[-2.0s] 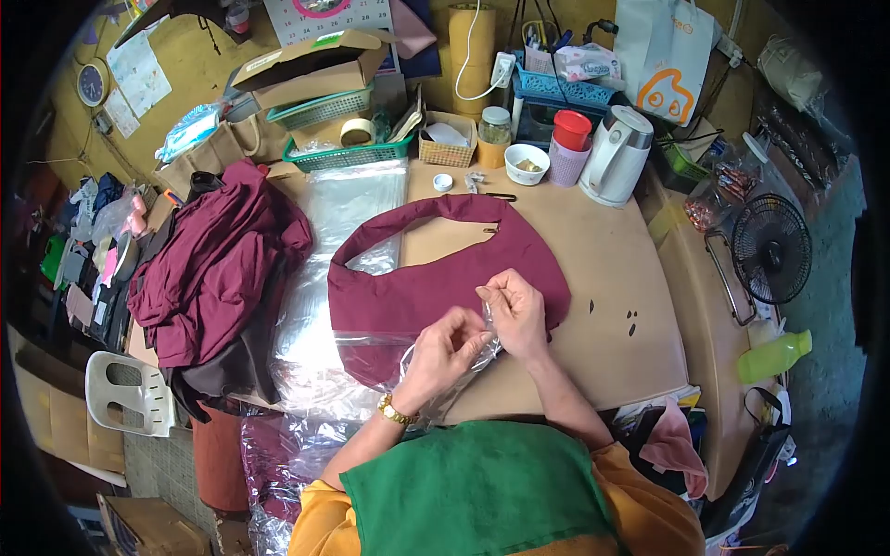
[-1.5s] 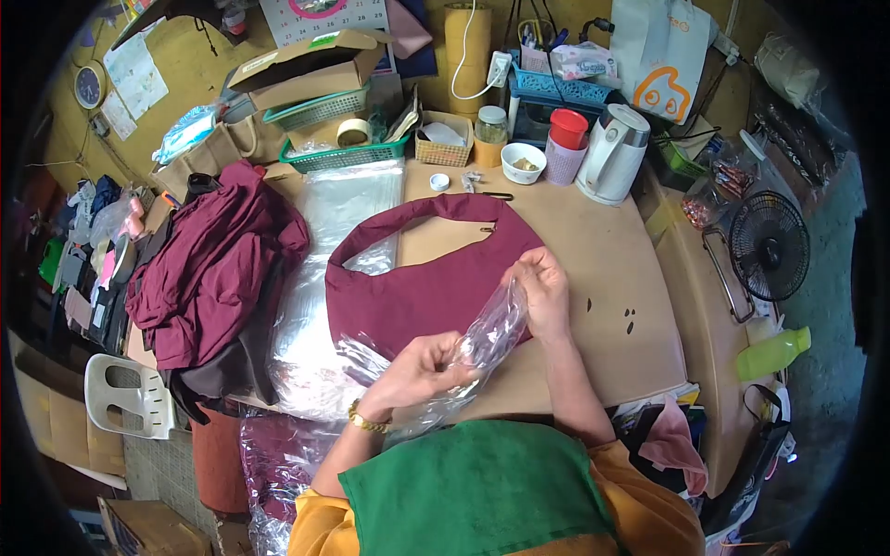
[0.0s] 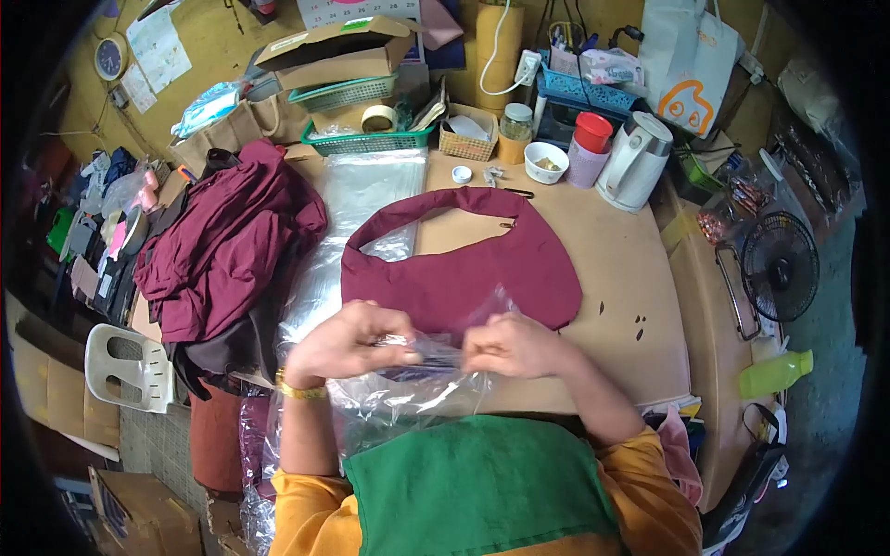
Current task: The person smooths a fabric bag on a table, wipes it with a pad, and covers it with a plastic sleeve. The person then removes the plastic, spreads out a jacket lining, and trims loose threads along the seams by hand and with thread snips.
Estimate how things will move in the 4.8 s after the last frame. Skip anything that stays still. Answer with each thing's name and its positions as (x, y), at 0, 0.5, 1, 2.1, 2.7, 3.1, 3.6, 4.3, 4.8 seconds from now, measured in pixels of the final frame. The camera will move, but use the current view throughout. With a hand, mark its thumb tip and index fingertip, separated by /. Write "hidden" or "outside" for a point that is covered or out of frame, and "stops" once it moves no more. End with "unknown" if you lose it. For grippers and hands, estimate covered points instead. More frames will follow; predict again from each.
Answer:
maroon fabric shoulder bag: (456, 288) (456, 288) (456, 288) (456, 288) (456, 288) (456, 288) (468, 303) (478, 303) (474, 283)
clear plastic sleeve: (417, 382) (430, 364) (470, 339) (465, 326) (444, 324) (471, 296) (390, 240) (419, 251) (361, 201)
left hand: (417, 361)/(405, 352) (279, 299)/(304, 300) (387, 358)/(393, 345) (389, 359)/(399, 349) (313, 310)/(325, 314) (331, 353)/(347, 328) (393, 310)/(365, 278) (368, 334)/(367, 331) (390, 283)/(365, 255)
right hand: (470, 376)/(474, 362) (562, 367)/(564, 359) (623, 267)/(579, 283) (607, 259)/(581, 262) (595, 290)/(569, 302) (627, 238)/(605, 247) (515, 330)/(519, 292) (566, 343)/(573, 343) (514, 365)/(523, 362)

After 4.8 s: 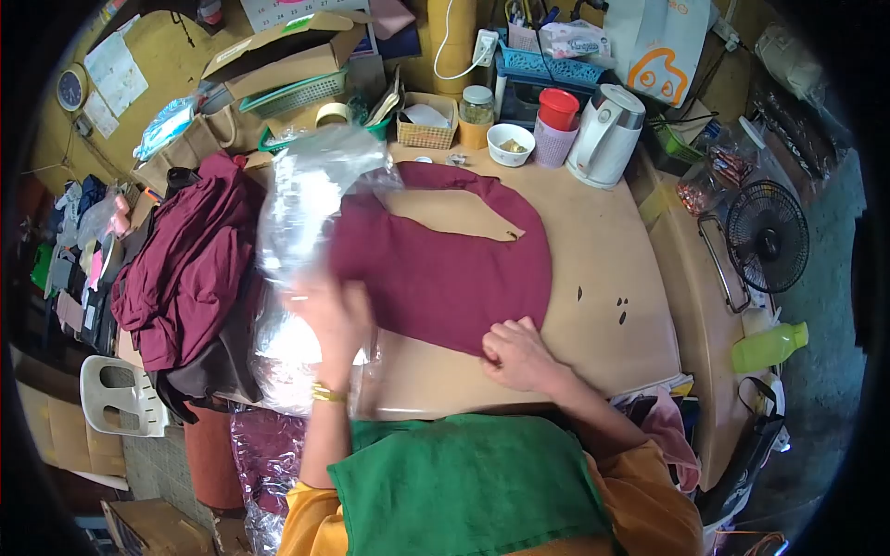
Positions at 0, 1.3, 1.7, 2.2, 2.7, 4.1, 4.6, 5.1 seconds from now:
maroon fabric shoulder bag: (439, 281) (494, 347) (536, 293) (445, 249) (453, 287) (473, 255) (516, 265) (509, 260)
clear plastic sleeve: (313, 208) (316, 287) (385, 296) (345, 261) (290, 265) (482, 273) (503, 289) (495, 296)
left hand: (351, 291)/(323, 264) (286, 338)/(238, 309) (344, 339)/(331, 294) (339, 231)/(339, 206) (345, 283)/(356, 263) (446, 339)/(420, 304) (471, 365)/(484, 327) (476, 408)/(491, 379)
right hand: (489, 363)/(498, 359) (475, 326)/(463, 307) (575, 284)/(568, 259) (515, 268)/(506, 241) (495, 287)/(485, 270) (480, 233)/(486, 223) (485, 344)/(461, 313) (423, 287)/(434, 246)

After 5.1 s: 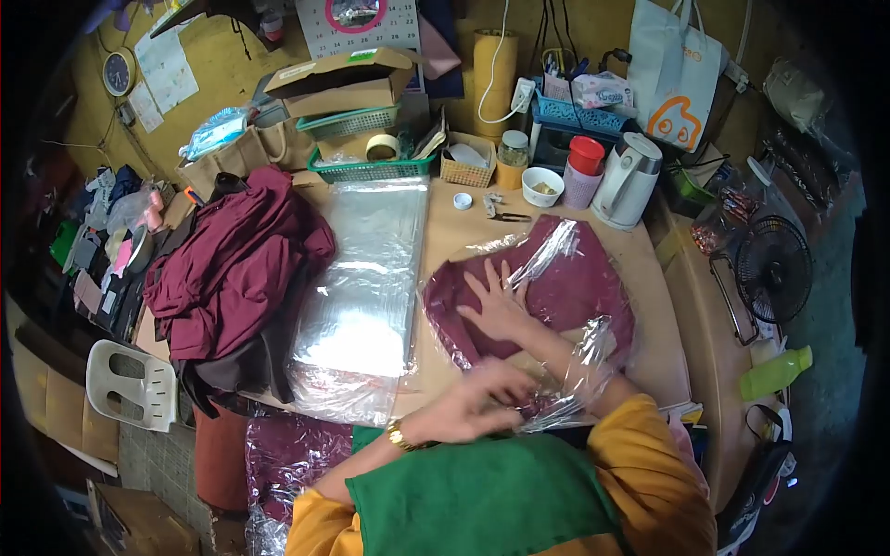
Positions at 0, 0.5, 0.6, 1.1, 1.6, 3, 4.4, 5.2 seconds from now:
maroon fabric shoulder bag: (540, 289) (531, 302) (536, 301) (514, 332) (496, 335) (486, 324) (446, 298) (408, 242)
clear plastic sleeve: (528, 317) (529, 322) (532, 322) (527, 338) (504, 341) (509, 335) (475, 314) (464, 244)
left hand: (512, 410)/(526, 383) (417, 288)/(427, 282) (438, 298)/(426, 282) (419, 391)/(396, 346) (414, 334)/(390, 288) (400, 349)/(396, 349) (387, 387)/(387, 392) (292, 249)/(308, 251)
right hand: (461, 310)/(472, 273) (433, 334)/(426, 299) (433, 343)/(419, 312) (486, 302)/(483, 276) (474, 296)/(484, 282) (481, 248)/(489, 229) (429, 334)/(413, 290) (642, 218)/(625, 226)

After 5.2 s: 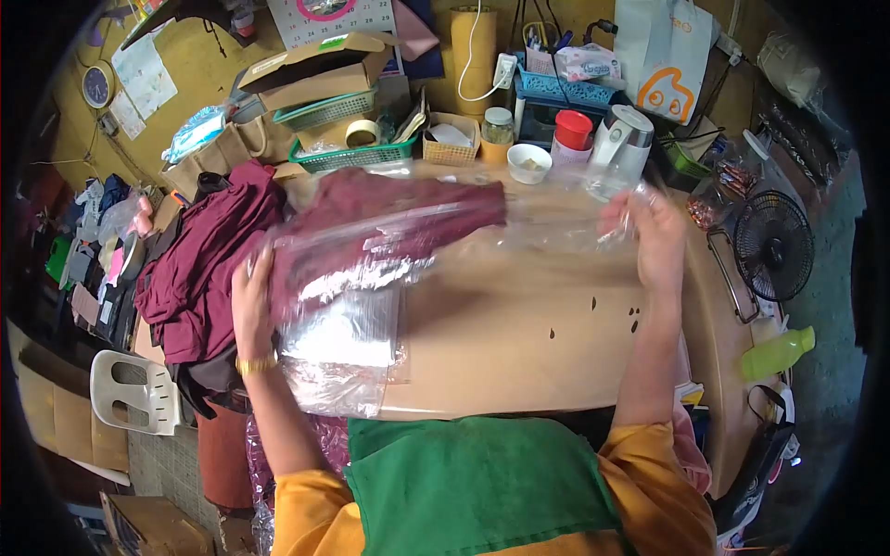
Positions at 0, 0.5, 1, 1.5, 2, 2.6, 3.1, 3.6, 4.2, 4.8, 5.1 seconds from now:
maroon fabric shoulder bag: (364, 234) (356, 324) (383, 315) (396, 305) (380, 318) stops
clear plastic sleeve: (438, 229) (428, 316) (441, 309) (457, 303) (465, 297) (454, 297) (421, 304) (416, 309) (424, 300) (435, 309) (434, 311)
left hand: (266, 246)/(283, 247) (315, 283)/(307, 271) (337, 239)/(320, 222) (339, 221)/(335, 238) (365, 250)/(337, 227) (445, 252)/(448, 253) (409, 240)/(391, 244) (324, 267)/(308, 260) (292, 208)/(283, 231) (276, 245)/(271, 249) (241, 218)/(255, 231)
right hand: (631, 193)/(614, 202) (594, 257)/(599, 232) (548, 212)/(549, 215) (569, 206)/(568, 218) (579, 305)/(578, 302) (569, 325)/(571, 309) (479, 327)/(467, 309) (574, 263)/(585, 260) (585, 227)/(590, 231) (606, 244)/(608, 242) (614, 254)/(610, 254)

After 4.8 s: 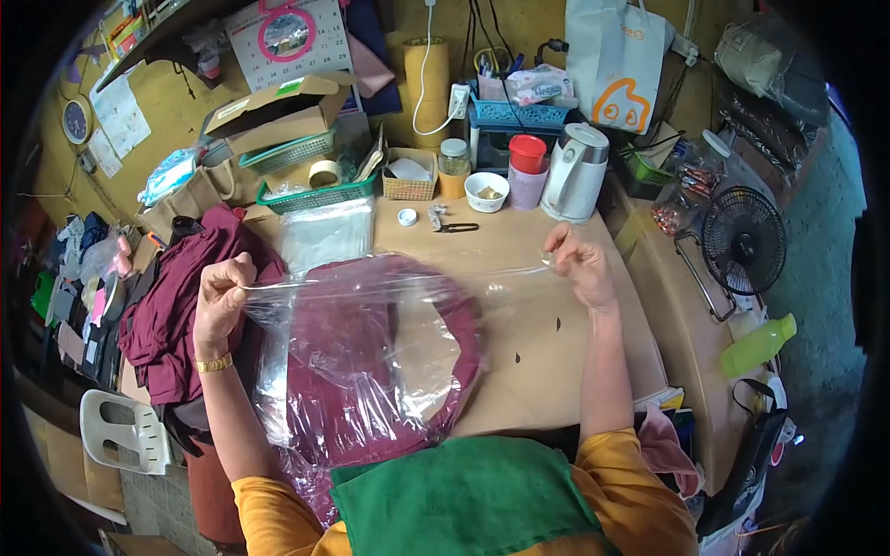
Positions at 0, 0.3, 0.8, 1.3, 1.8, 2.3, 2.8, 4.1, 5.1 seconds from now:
clear plastic sleeve: (387, 347) (385, 350) (364, 360) stops
left hand: (240, 296)/(237, 298) (208, 271)/(222, 281) (403, 311)/(414, 259) (436, 344)/(414, 274) (423, 346)/(422, 331) (419, 340)/(416, 328) (408, 342)/(408, 340) (416, 344)/(433, 319) (427, 345)/(423, 338)
right hand: (554, 270)/(558, 266) (561, 278)/(560, 278) (423, 331)/(420, 321) (434, 321)/(428, 310) (421, 327)/(438, 321) (448, 298)/(411, 299) (426, 318)/(413, 327) (442, 293)/(416, 314) (437, 321)/(429, 326)

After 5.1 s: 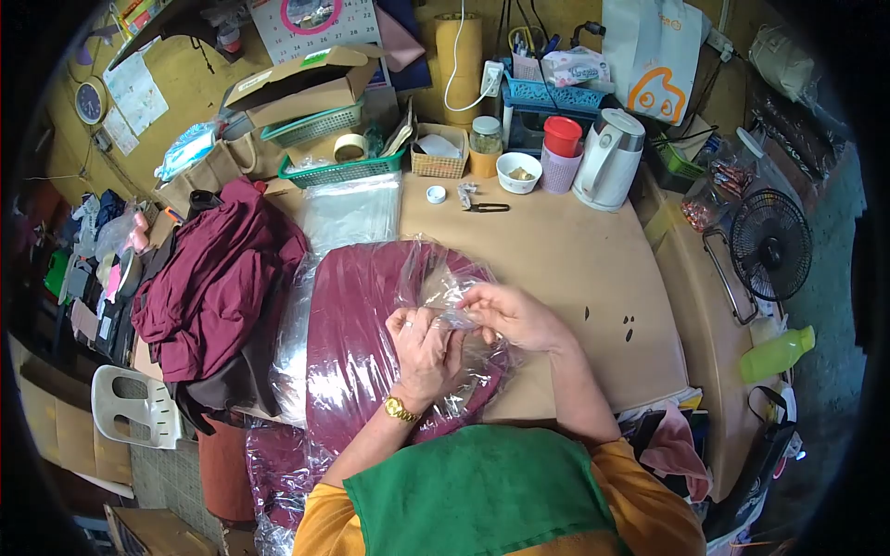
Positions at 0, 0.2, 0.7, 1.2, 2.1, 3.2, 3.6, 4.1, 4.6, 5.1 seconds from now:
clear plastic sleeve: (389, 342) (390, 342) (390, 341) (389, 337) (385, 340) (380, 340) (381, 341) (381, 340) (383, 339) (404, 330)
left hand: (457, 330)/(453, 322) (457, 337)/(454, 332) (453, 354)/(447, 352) (460, 347)/(453, 326) (449, 329)/(451, 337) (463, 338)/(458, 332) (458, 339)/(459, 331) (454, 339)/(454, 329) (465, 337)/(460, 336) (455, 331)/(442, 325)
right hand: (469, 306)/(460, 309) (481, 302)/(481, 290) (509, 287)/(513, 278) (489, 294)/(482, 312) (533, 281)/(519, 266) (466, 333)/(466, 326) (475, 333)/(469, 325) (472, 349)/(472, 348) (478, 329)/(481, 333) (557, 252)/(556, 260)

